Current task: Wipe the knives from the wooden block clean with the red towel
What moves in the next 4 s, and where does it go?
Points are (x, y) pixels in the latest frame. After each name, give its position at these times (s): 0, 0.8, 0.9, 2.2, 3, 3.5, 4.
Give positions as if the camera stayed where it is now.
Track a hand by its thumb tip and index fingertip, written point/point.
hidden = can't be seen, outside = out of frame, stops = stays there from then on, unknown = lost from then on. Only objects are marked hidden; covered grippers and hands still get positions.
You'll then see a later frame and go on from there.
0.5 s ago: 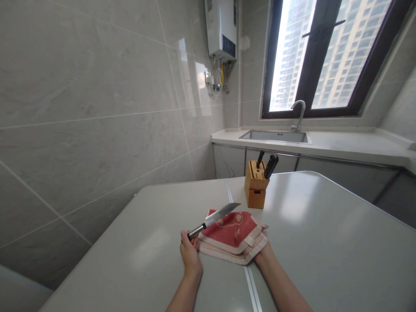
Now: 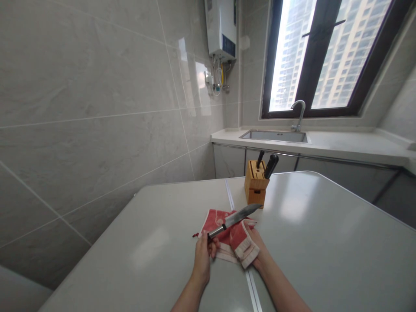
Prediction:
large knife with black and steel handle: (233, 221) (247, 226) (246, 225) (244, 219) (223, 204) (234, 181) (245, 168)
left hand: (206, 231)/(217, 242) (222, 237)/(225, 253) (222, 238)/(226, 252) (228, 243)/(227, 255) (200, 221)/(203, 233) (221, 182)/(219, 196) (247, 160)/(236, 173)

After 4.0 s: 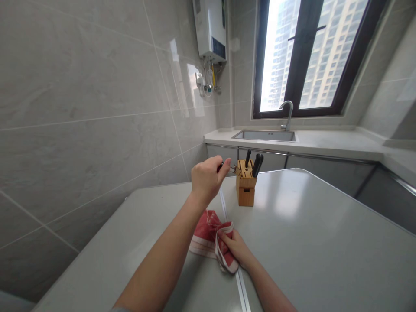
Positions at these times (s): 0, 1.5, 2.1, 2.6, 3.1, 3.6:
large knife with black and steel handle: (229, 168) (243, 168) (242, 170) stops
small black-handled paring knife: (247, 160) hidden (250, 161) (247, 144) (196, 210) (205, 226)
left hand: (229, 160)/(220, 173) (247, 150)/(252, 149) (244, 165)/(251, 165) (246, 147)/(259, 135) (185, 212)/(172, 217) (196, 235)/(190, 241)
right hand: (219, 231)/(217, 232) (219, 231)/(216, 230) (220, 230)/(219, 232) (220, 230)/(220, 233) (218, 233)/(218, 232) (224, 225)/(221, 224)

